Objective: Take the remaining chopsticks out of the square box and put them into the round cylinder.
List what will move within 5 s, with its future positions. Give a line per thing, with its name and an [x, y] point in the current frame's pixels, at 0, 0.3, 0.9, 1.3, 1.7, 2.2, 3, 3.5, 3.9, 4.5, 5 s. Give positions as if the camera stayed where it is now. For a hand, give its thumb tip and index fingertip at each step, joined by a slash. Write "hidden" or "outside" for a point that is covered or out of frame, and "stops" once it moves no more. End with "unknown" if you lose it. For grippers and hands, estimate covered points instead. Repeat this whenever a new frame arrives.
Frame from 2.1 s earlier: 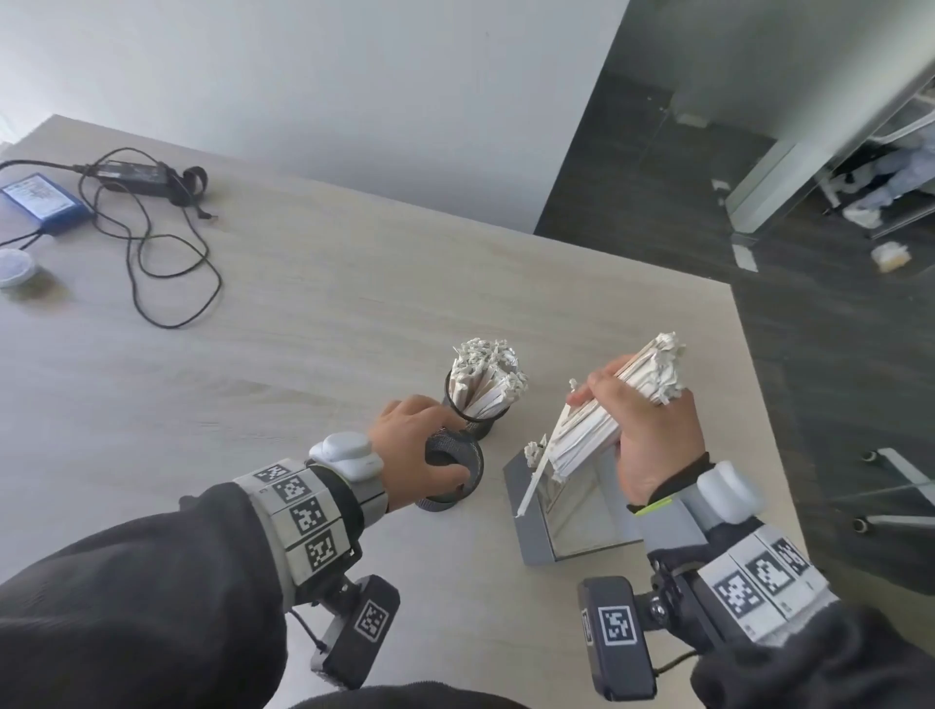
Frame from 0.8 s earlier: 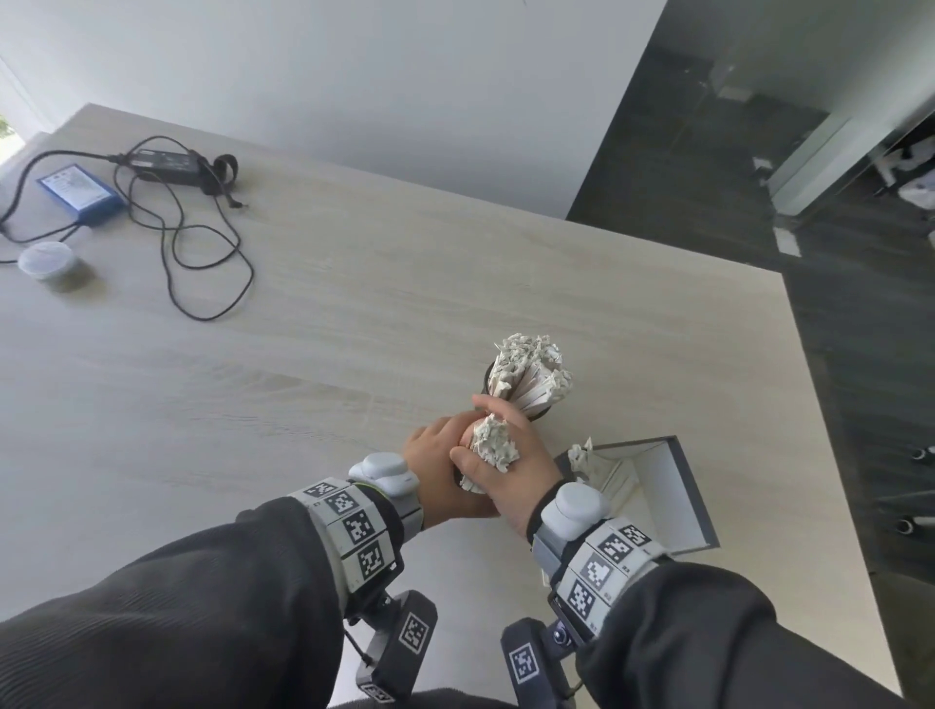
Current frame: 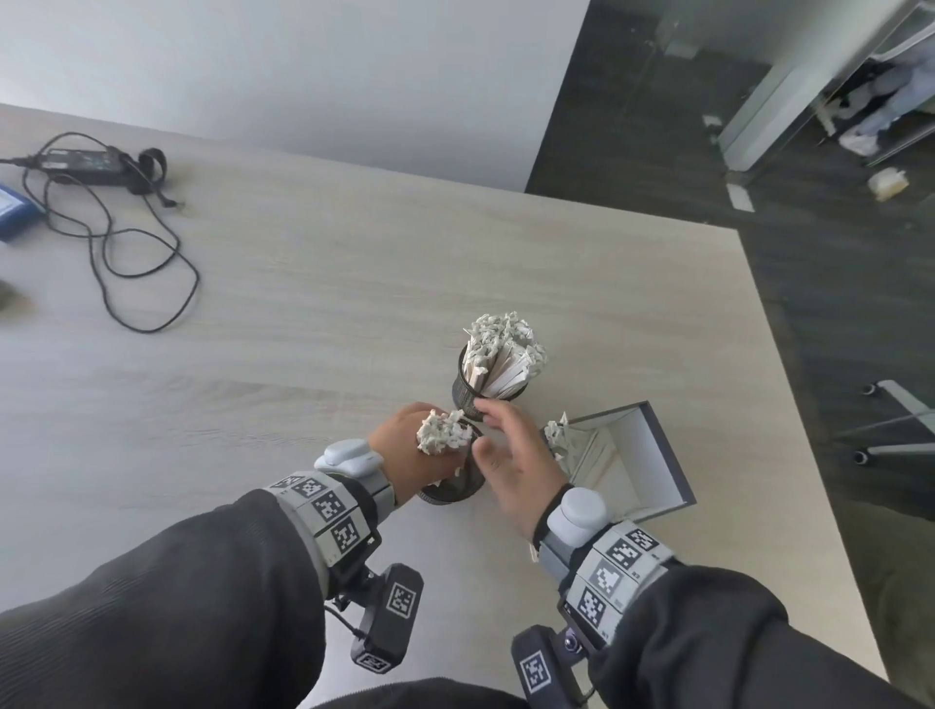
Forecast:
black mesh cylinder holder: [451, 477] [451, 477] [451, 477] [451, 477] [424, 462] [432, 463] stops
gray square box: [619, 468] [619, 468] [619, 468] [619, 468] [619, 468] [619, 468] [619, 468] [657, 470] [657, 459] stops
large bundle of paper-wrapped chopsticks: [444, 439] [418, 426] [418, 419] [417, 423] [418, 436] [430, 438] [428, 421] [443, 418] stops
single paper-wrapped chopstick: hidden [526, 503] [526, 485] [498, 412] [471, 428] [464, 449] hidden hidden hidden hidden hidden
small bundle of paper-wrapped chopsticks: [570, 446] [570, 446] [570, 446] [570, 446] [570, 446] [570, 446] [570, 446] [570, 446] [658, 448] [648, 475] [760, 412]
left hand: [460, 443]/[454, 438] [444, 426]/[419, 442] [441, 434]/[428, 402] [416, 444]/[426, 404] [391, 495]/[407, 401] [455, 479]/[450, 401] [457, 450]/[446, 411] [458, 446]/[449, 427] [459, 442]/[449, 422] [458, 438]/[450, 419] [463, 442]/[449, 428]
right hand: [478, 438]/[473, 402] [526, 458]/[522, 465] [517, 478]/[535, 486] [488, 416]/[485, 420] [500, 478]/[474, 428] [450, 462]/[439, 439] [466, 438]/[458, 396] [660, 413]/[651, 429] [610, 467]/[602, 435] [614, 473]/[599, 462] [695, 401]/[681, 415]

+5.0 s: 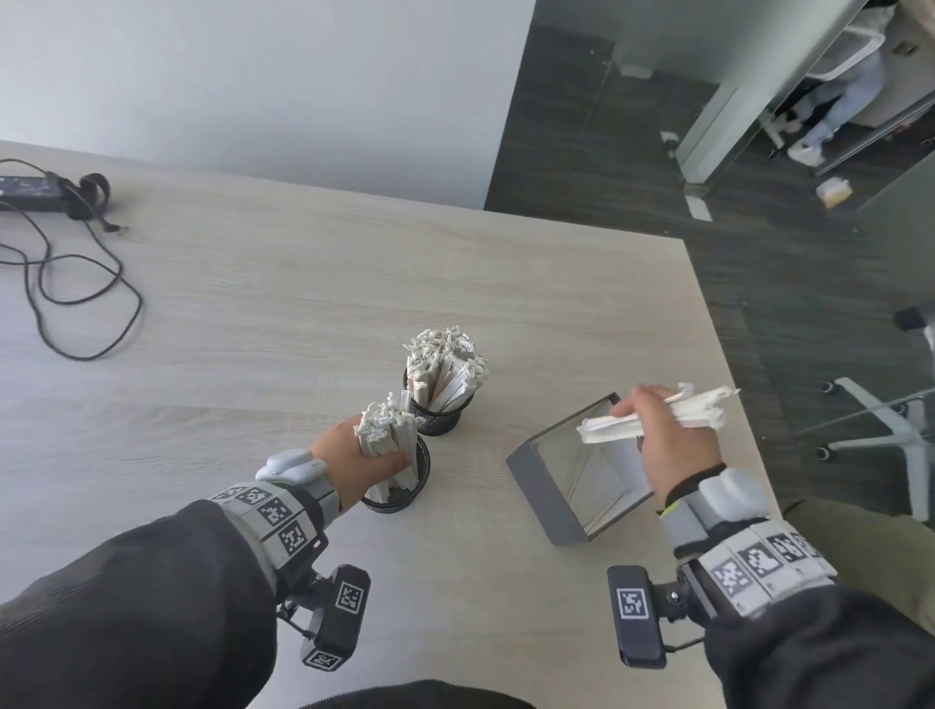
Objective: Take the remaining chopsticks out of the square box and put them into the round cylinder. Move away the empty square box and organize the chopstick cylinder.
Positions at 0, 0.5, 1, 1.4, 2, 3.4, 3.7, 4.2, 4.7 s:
black mesh cylinder holder: [397, 479] [389, 478] [385, 475] [406, 469] [408, 452] stops
gray square box: [581, 471] [581, 471] [581, 471] [571, 467] [565, 456] stops
small bundle of paper-wrapped chopsticks: [657, 415] [441, 437] [402, 443] [425, 450] [425, 450] hidden hidden hidden hidden
thin bundle of paper-wrapped chopsticks: [603, 507] hidden hidden hidden hidden hidden hidden hidden [531, 500]
left hand: [409, 457]/[394, 443] [387, 487]/[383, 418] [400, 503]/[383, 418] [421, 505]/[401, 422] [410, 422]/[371, 348] [526, 474]/[520, 400] stops
right hand: [629, 407]/[615, 420] [421, 414]/[423, 444] [396, 473]/[410, 438] [567, 427]/[573, 452] [501, 491]/[523, 494] [536, 479]/[533, 482] [528, 483]/[552, 497] [524, 480]/[556, 496] [518, 476]/[556, 492]

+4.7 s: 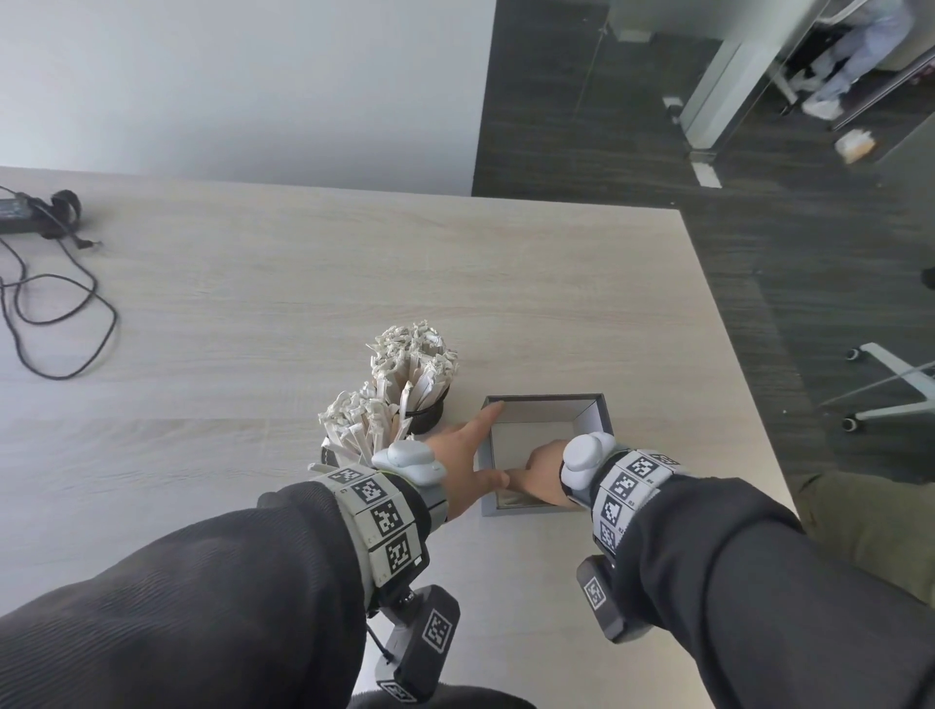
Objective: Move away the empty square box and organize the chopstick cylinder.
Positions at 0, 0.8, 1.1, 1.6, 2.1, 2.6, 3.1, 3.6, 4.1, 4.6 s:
black mesh cylinder holder: [348, 456] [348, 456] [348, 456] [348, 456] [341, 469] [316, 465] [341, 455] [317, 451] [255, 398] [271, 382]
gray square box: [546, 449] [549, 449] [547, 452] [532, 452] [532, 452] [532, 452] [532, 452] [532, 452] [532, 448] [527, 397]
large bundle of paper-wrapped chopsticks: [359, 424] [359, 424] [359, 424] [359, 424] [359, 424] [359, 424] [359, 424] [335, 425] [269, 368] [286, 350]
thin bundle of paper-wrapped chopsticks: [513, 497] [526, 496] [532, 486] [554, 426] [391, 436] [384, 446] [376, 442] [359, 455] [300, 388] [317, 373]
left hand: [505, 469]/[499, 396] [508, 471]/[504, 397] [507, 464]/[504, 399] [350, 402]/[370, 397] [328, 495]/[336, 419] [339, 438]/[322, 437] [347, 487]/[353, 395] [335, 492]/[337, 411] [287, 431]/[257, 378] [304, 411]/[271, 373]
right hand: [504, 471]/[544, 486] [522, 518]/[553, 507] [559, 494]/[565, 493] [527, 412]/[539, 444] [360, 422]/[372, 449] [325, 461]/[360, 463] [369, 454]/[399, 388] [393, 449]/[413, 409] [475, 475]/[494, 432] [474, 417]/[487, 380]

